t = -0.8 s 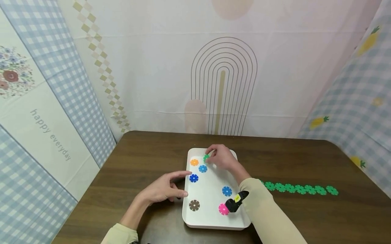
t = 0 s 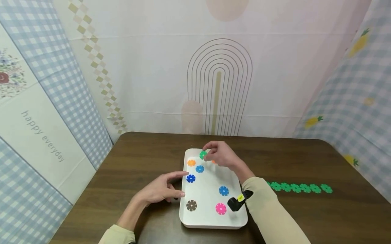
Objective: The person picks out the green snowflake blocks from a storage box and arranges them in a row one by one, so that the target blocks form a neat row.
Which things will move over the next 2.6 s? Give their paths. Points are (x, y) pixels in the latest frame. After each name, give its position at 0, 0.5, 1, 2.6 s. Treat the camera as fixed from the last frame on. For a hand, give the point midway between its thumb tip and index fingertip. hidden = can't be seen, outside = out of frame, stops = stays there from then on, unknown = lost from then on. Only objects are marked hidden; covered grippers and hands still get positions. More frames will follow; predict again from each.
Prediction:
green snowflake block: (203, 155) (207, 152) (218, 149) hidden
right hand: (205, 155) (209, 152) (220, 150) unknown

